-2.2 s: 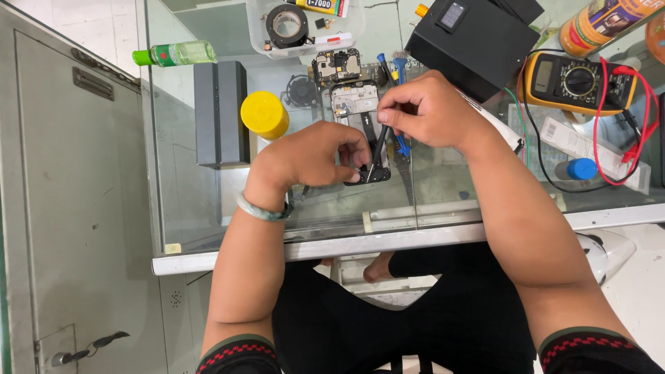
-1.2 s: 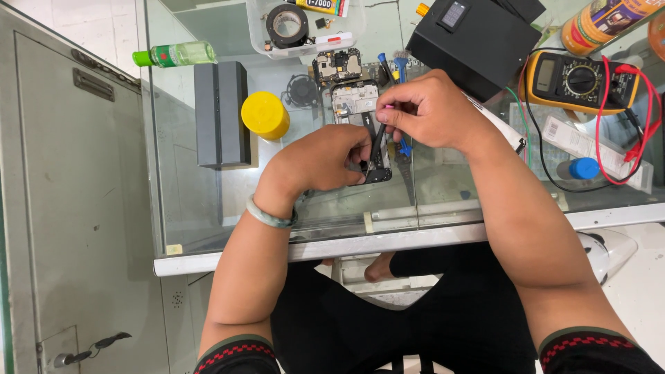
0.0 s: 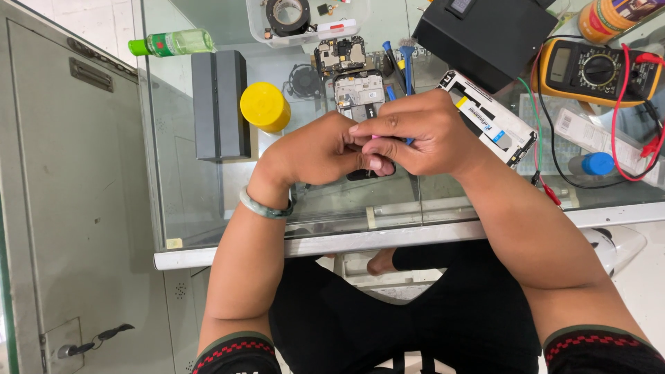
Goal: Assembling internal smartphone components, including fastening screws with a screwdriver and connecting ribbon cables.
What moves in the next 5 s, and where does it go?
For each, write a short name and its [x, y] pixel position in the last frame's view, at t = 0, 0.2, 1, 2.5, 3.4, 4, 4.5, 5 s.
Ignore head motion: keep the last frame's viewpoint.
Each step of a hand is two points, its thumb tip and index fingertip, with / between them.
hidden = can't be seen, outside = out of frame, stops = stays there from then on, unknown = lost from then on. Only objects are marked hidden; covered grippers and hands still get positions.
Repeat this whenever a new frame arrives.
left hand: [381, 166]/[386, 167] [382, 165]/[386, 166] [383, 165]/[385, 167] [379, 180]/[377, 159] [379, 175]/[376, 170] [385, 178]/[375, 167] [385, 188]/[377, 162] [384, 186]/[366, 164]
right hand: [362, 143]/[351, 136] [361, 143]/[350, 137] [359, 143]/[350, 141] [364, 160]/[353, 157] [369, 154]/[356, 152] [369, 151]/[358, 147] [368, 154]/[356, 152] [368, 158]/[358, 147]

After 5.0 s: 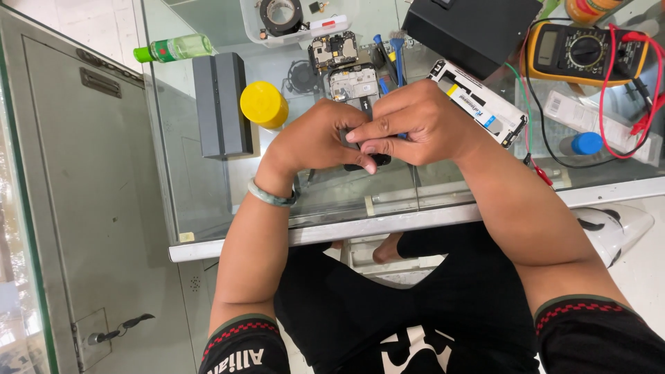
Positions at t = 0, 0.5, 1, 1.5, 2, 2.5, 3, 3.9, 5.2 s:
black screwdriver with pink cap: hidden [391, 115] [383, 123] [382, 125] [384, 123] [385, 123] [389, 115] [403, 56] [390, 90]
left hand: [378, 173]/[360, 153] [359, 160]/[363, 151] [355, 165]/[358, 153] [357, 165]/[357, 150] [357, 164]/[358, 148] [360, 162]/[362, 146] [366, 157]/[370, 141] [335, 112]/[348, 105] [344, 117]/[350, 92]
right hand: [360, 147]/[350, 137] [395, 85]/[393, 87] [385, 97]/[390, 106] [382, 101]/[387, 110] [385, 97]/[390, 109] [387, 93]/[394, 107] [392, 84]/[397, 99] [429, 19]/[426, 39] [378, 95]/[387, 100]

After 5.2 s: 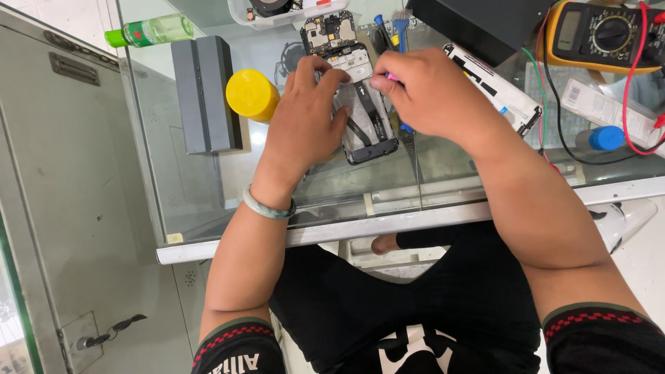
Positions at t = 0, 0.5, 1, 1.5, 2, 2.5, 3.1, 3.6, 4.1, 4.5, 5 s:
black screwdriver with pink cap: [391, 77] [388, 110] [393, 91] [398, 67] [408, 44] [403, 48] [400, 100] [394, 125] [431, 67] [427, 45] [413, 69]
black loudspeaker module: [373, 152] [373, 152] [377, 155] [382, 152] [382, 152] [382, 152] [382, 152] [381, 151] [387, 88] [379, 54] [375, 73]
left hand: [339, 108]/[346, 80] [359, 110]/[367, 104] [354, 111]/[367, 100] [373, 89]/[372, 85] [322, 84]/[322, 83] [198, 115]/[204, 108] [337, 100]/[358, 102] [352, 64]/[377, 75] [357, 99]/[393, 64] [369, 58]/[359, 21] [354, 57]/[361, 24]
right hand: [377, 83]/[387, 89] [387, 117]/[401, 122] [407, 115]/[399, 116] [376, 84]/[378, 89] [377, 57]/[386, 64] [382, 52]/[379, 61] [388, 121]/[383, 117] [400, 155]/[395, 139] [405, 98]/[409, 85] [398, 62]/[399, 64] [386, 105]/[382, 92]

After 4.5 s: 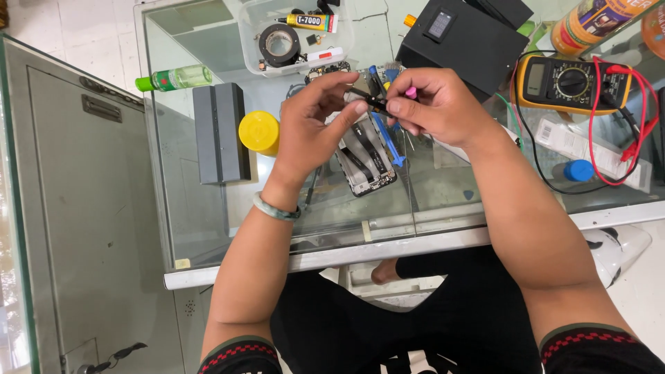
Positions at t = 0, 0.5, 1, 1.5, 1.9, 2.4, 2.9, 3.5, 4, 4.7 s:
black screwdriver with pink cap: [412, 93] [401, 113] [396, 122] [397, 123] [403, 123] [394, 122] [402, 116] [422, 102] stops
black loudspeaker module: [372, 101] [368, 117] [367, 123] [369, 131] [371, 134] [371, 131] [370, 128] [375, 116] [376, 118] [373, 124]
left hand: [364, 105]/[354, 76] [351, 104]/[356, 78] [352, 106]/[361, 85] [356, 120]/[356, 101] [356, 123]/[358, 103] [356, 119]/[359, 108] [353, 125]/[353, 114] [355, 128]/[346, 118] [360, 137]/[350, 116] [366, 145]/[357, 117]
right hand: [388, 107]/[390, 108] [379, 143]/[375, 132] [377, 142]/[372, 140] [381, 143]/[373, 142] [389, 152]/[384, 143] [378, 151]/[370, 129] [378, 141]/[373, 123] [408, 117]/[391, 108] [406, 108]/[395, 107] [399, 113]/[385, 104]

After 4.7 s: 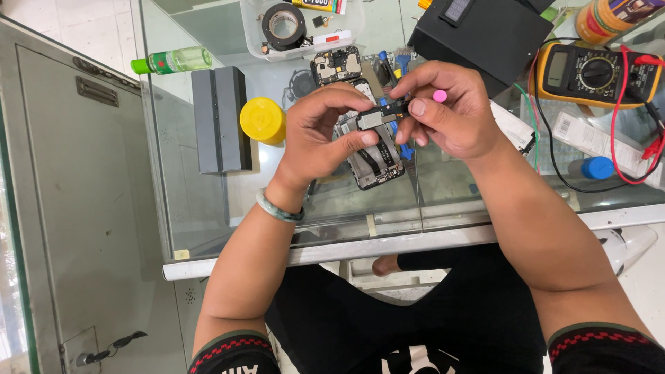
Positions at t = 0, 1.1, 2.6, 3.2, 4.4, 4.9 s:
black screwdriver with pink cap: [439, 97] [439, 96] [400, 150] [400, 148] [435, 101] [434, 93]
black loudspeaker module: [383, 114] [356, 111] [354, 107] [352, 108] [365, 95] [366, 94]
left hand: [375, 137]/[366, 107] [346, 103]/[365, 90] [344, 105]/[356, 98] [343, 104]/[355, 98] [348, 84]/[346, 61] [348, 86]/[346, 75]
right hand: [411, 103]/[396, 93] [448, 91]/[428, 82] [393, 150]/[382, 132] [394, 146]/[382, 128] [425, 88]/[409, 97] [425, 79]/[412, 87]

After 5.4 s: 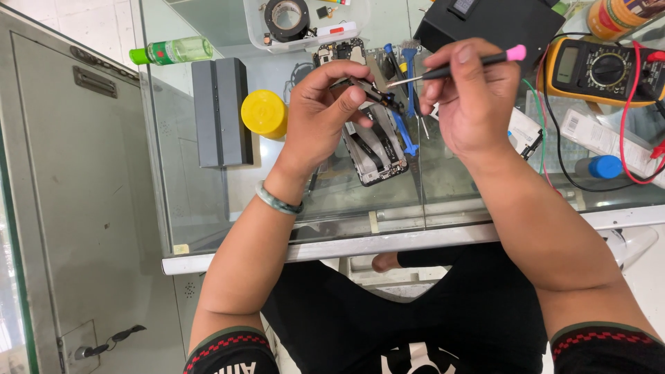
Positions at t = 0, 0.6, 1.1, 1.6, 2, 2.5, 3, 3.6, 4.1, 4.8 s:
black screwdriver with pink cap: [454, 69] [451, 72] [459, 93] [455, 98] [457, 89] [433, 82] [452, 69] [433, 76] [440, 70] [409, 112]
black loudspeaker module: [377, 97] [381, 98] [388, 115] [384, 114] [385, 108] [382, 107] [384, 102] [384, 91] [402, 80] hidden
left hand: [362, 91]/[366, 72] [368, 111]/[358, 98] [366, 113]/[367, 107] [374, 128]/[363, 96] [379, 127]/[362, 98] [379, 121]/[362, 96] [375, 119]/[363, 97] [377, 98]/[374, 75] [336, 109]/[355, 73] [333, 107]/[342, 76]
right hand: [462, 48]/[435, 68] [416, 105]/[420, 79] [408, 122]/[419, 125] [408, 130]/[415, 127] [411, 115]/[417, 111] [403, 111]/[397, 93] [406, 106]/[417, 88] [410, 76]/[400, 77] [424, 61]/[414, 57] [396, 87]/[390, 89]

